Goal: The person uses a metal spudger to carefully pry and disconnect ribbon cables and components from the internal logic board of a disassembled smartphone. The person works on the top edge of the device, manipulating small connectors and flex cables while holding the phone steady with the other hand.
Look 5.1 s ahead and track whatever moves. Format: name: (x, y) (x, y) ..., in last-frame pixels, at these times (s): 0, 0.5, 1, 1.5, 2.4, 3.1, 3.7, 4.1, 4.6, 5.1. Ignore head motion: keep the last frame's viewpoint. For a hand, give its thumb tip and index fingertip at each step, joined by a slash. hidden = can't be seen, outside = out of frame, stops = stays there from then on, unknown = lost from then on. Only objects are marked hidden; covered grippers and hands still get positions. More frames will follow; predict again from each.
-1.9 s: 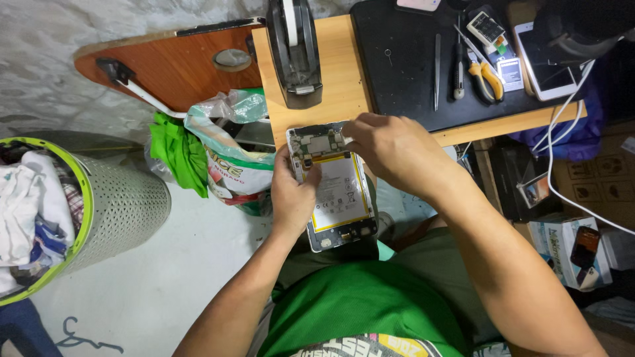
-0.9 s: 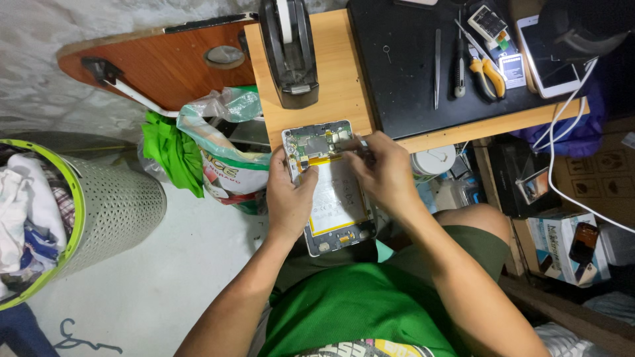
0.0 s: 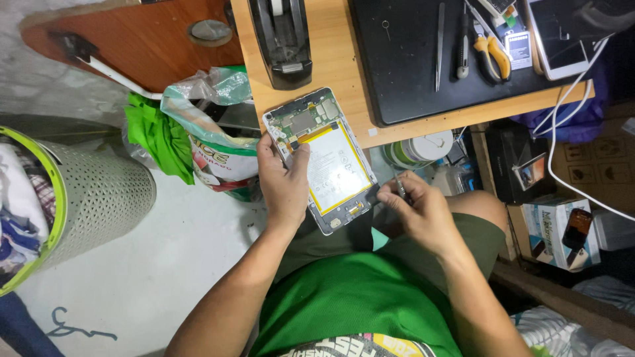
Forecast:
disassembled smartphone with exposed battery: (321, 161) (321, 158) (324, 168) (323, 166) (322, 167) (320, 168) (339, 172) stops
thin metal spudger: (401, 188) (404, 183) (377, 128) (364, 119) (357, 113) hidden hidden (400, 128) (406, 150) (395, 148)
left hand: (305, 147)/(283, 128) (304, 146)/(282, 128) (308, 149)/(285, 126) (307, 149)/(287, 127) (305, 149)/(284, 123) (305, 146)/(287, 118) (325, 147)/(311, 116) stops
right hand: (382, 197)/(382, 194) (385, 192)/(381, 186) (378, 132)/(376, 120) (370, 123)/(370, 112) (360, 113)/(366, 109) (363, 123)/(357, 106) (384, 126)/(393, 116) (397, 140)/(403, 118) (411, 157)/(413, 149) (394, 160)/(394, 145)

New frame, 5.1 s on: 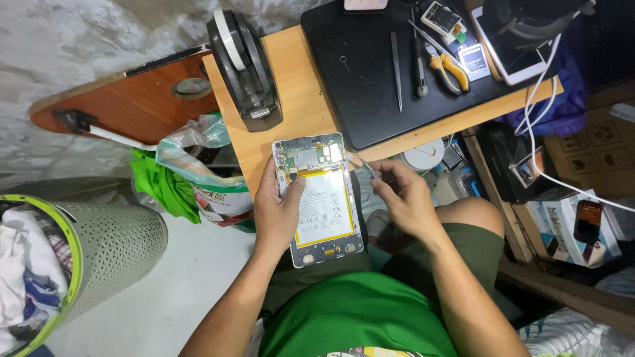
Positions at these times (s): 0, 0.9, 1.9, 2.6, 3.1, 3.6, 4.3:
thin metal spudger: (371, 171) (352, 155) (399, 199) (367, 154) (363, 147) hidden hidden
right hand: (371, 182)/(370, 168) (350, 162)/(355, 161) (397, 222)/(394, 194) (369, 156)/(372, 148) (365, 152)/(368, 144) (345, 138)/(361, 133) (348, 132)/(372, 132)

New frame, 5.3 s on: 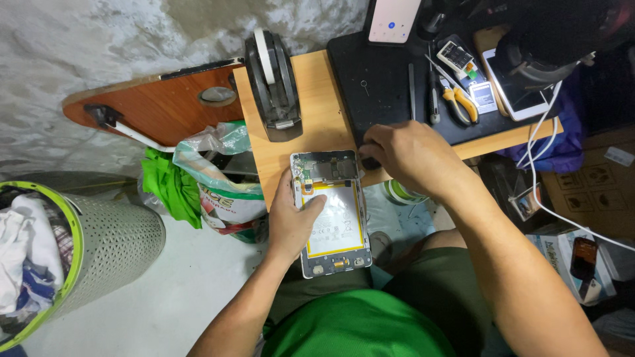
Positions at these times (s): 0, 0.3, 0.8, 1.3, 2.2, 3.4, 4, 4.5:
thin metal spudger: hidden hidden (378, 163) (399, 213) (390, 277) (369, 169) (378, 175) (374, 161)
right hand: (366, 157)/(366, 141) (370, 157)/(364, 144) (382, 167)/(380, 156) (411, 222)/(409, 215) (400, 287)/(392, 272) (365, 173)/(369, 165) (380, 180)/(383, 172) (371, 165)/(376, 155)

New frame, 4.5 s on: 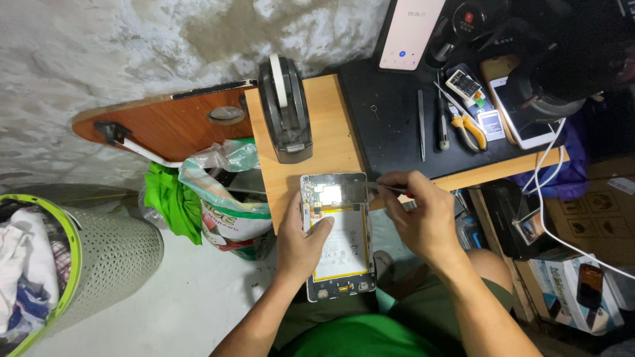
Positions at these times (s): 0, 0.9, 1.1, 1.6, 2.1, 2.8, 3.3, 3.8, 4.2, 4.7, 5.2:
thin metal spudger: (385, 186) (377, 182) (375, 182) (357, 172) (358, 173) (359, 175) (390, 192) (367, 186) (363, 186) hidden hidden
right hand: (381, 190)/(387, 180) (369, 188)/(374, 178) (369, 188)/(374, 179) (358, 178)/(363, 175) (354, 184)/(355, 160) (361, 184)/(358, 170) (386, 195)/(387, 185) (362, 191)/(363, 181) (358, 192)/(360, 183) (333, 186)/(343, 174) (346, 186)/(347, 173)

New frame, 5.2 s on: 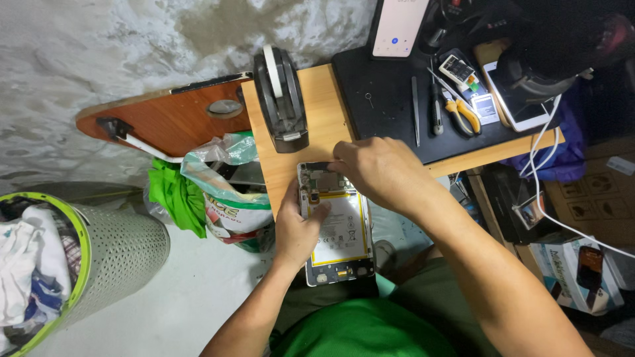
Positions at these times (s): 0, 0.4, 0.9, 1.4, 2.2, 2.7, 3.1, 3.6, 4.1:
disassembled smartphone with exposed battery: (336, 223) (335, 224) (335, 228) (346, 248) (346, 253) (346, 253) (346, 253) (337, 254) (338, 252)
thin metal spudger: hidden hidden (353, 183) (380, 210) (427, 218) (415, 212) (415, 211) (372, 190) hidden
left hand: (326, 207)/(313, 177) (326, 205)/(311, 173) (326, 210)/(316, 178) (339, 232)/(328, 199) (339, 238)/(332, 208) (339, 237)/(332, 208) (339, 237)/(330, 207) (325, 235)/(319, 224) (326, 236)/(320, 221)
right hand: (342, 172)/(343, 160) (341, 174)/(338, 158) (358, 189)/(356, 179) (391, 215)/(390, 206) (430, 221)/(435, 213) (414, 215)/(420, 207) (410, 213)/(416, 205) (375, 192)/(378, 185) (362, 184)/(367, 178)

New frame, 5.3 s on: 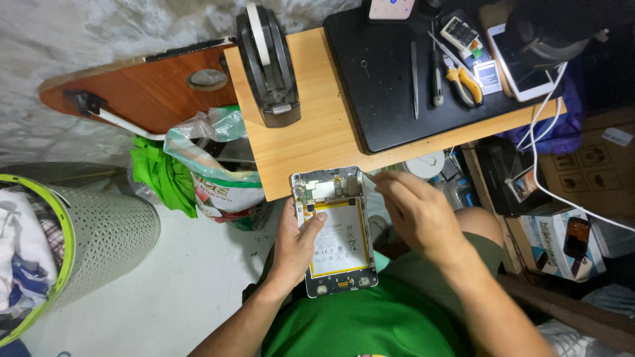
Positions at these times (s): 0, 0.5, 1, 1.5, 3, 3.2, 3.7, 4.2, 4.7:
thin metal spudger: (371, 178) (376, 187) (357, 181) (339, 183) hidden hidden hidden (363, 187) (333, 179)
right hand: (384, 195)/(379, 187) (383, 196)/(387, 189) (369, 193)/(371, 186) (350, 196)/(348, 187) (323, 164)/(322, 156) (327, 165)/(324, 154) (339, 181)/(324, 167) (366, 195)/(367, 187) (343, 188)/(344, 180)

